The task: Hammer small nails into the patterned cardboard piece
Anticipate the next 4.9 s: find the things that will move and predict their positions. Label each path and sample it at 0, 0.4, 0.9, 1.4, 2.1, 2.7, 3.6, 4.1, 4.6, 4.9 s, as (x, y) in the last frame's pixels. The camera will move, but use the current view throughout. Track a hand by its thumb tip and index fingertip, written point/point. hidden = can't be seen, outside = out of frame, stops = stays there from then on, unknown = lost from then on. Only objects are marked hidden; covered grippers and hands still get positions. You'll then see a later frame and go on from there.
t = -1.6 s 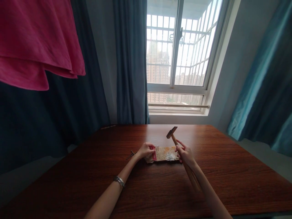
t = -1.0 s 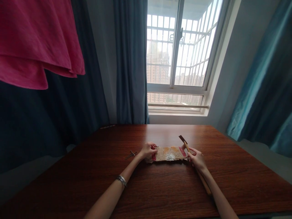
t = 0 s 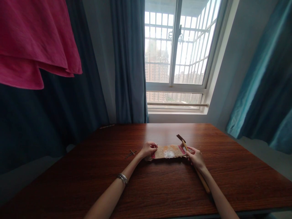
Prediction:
wooden-handled hammer: (192, 159) (192, 158) (191, 151) (183, 155) (175, 158) (176, 158) (175, 159) (187, 159) (199, 162) (200, 164)
left hand: (156, 149)/(157, 149) (156, 149)/(157, 149) (157, 149)/(157, 149) (157, 150)/(157, 149) (157, 149)/(157, 149) (157, 149)/(157, 150) (157, 149)/(157, 150) (153, 148)/(155, 144) (152, 148)/(153, 148) (150, 145)/(151, 145)
right hand: (186, 151)/(187, 147) (186, 150)/(187, 146) (185, 141)/(186, 137) (175, 144)/(174, 141) (166, 145)/(164, 143) (167, 144)/(164, 142) (167, 145)/(164, 143) (180, 146)/(180, 142) (192, 151)/(193, 147) (195, 152)/(195, 150)

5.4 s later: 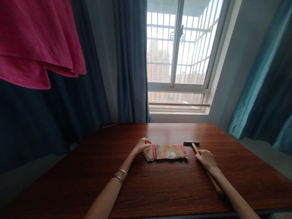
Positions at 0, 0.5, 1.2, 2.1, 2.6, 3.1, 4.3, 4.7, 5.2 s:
small metal nail: (134, 150) (134, 150) (134, 150) (136, 151) (136, 150) (138, 148) (163, 142) (161, 145) (160, 147)
left hand: (150, 145)/(151, 144) (150, 143)/(151, 143) (129, 151)/(129, 152) (137, 148)/(134, 150) (138, 148)/(135, 149) (139, 147)/(137, 148) (158, 142)/(158, 138) (156, 151)/(158, 145) (157, 150)/(160, 145)
right hand: (198, 154)/(197, 154) (200, 155)/(199, 154) (202, 155)/(203, 151) (217, 172)/(213, 169) (214, 172)/(210, 168) (209, 170)/(204, 166) (165, 142)/(163, 143) (162, 145)/(161, 146) (162, 146)/(160, 146)

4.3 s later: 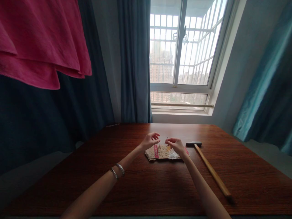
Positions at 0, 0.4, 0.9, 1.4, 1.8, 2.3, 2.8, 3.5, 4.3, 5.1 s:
wooden-handled hammer: (209, 165) (209, 165) (209, 165) (209, 165) (209, 165) (209, 165) (209, 165) (209, 165) (208, 161) (183, 155)
small metal nail: (165, 142) (163, 145) stops
left hand: (160, 142)/(160, 138) (158, 151)/(160, 145) (159, 150)/(161, 145) (160, 149)/(160, 148) stops
right hand: (166, 142)/(165, 143) (163, 145)/(162, 146) (163, 146)/(162, 146) (163, 146)/(161, 147) (162, 146)/(162, 147) (163, 147)/(162, 147) (163, 146)/(162, 147) (198, 149)/(198, 147) (196, 149)/(195, 146) (173, 144)/(175, 147)

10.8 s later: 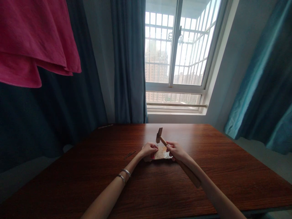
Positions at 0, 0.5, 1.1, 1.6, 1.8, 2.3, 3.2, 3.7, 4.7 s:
wooden-handled hammer: (176, 158) (176, 159) (176, 160) (186, 157) (193, 159) (200, 161) (200, 162) (200, 163) (201, 164)
left hand: (159, 150)/(158, 150) (158, 150)/(158, 150) (158, 150)/(158, 150) (158, 150)/(157, 150) (158, 150)/(158, 149) (155, 150)/(156, 147) (156, 148)/(155, 150) (156, 150)/(156, 149) (130, 151)/(131, 150)
right hand: (166, 146)/(163, 144) (167, 147)/(163, 145) (166, 148)/(163, 146) (179, 145)/(178, 140) (187, 147)/(187, 142) (194, 150)/(193, 146) (195, 154)/(193, 150) (195, 155)/(193, 151) (194, 155)/(195, 154)

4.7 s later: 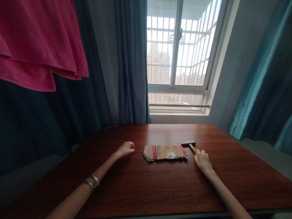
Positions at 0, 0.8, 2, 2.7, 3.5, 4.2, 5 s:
small metal nail: (133, 153) (133, 154) (163, 164) (161, 162) (162, 146) stops
left hand: (133, 150)/(134, 149) (131, 155)/(132, 155) (163, 167)/(162, 167) (160, 163)/(159, 161) (157, 152)/(159, 147) stops
right hand: (196, 155)/(198, 154) (198, 155)/(197, 150) (165, 165)/(162, 166) (164, 165)/(163, 165) (163, 146)/(162, 147) stops

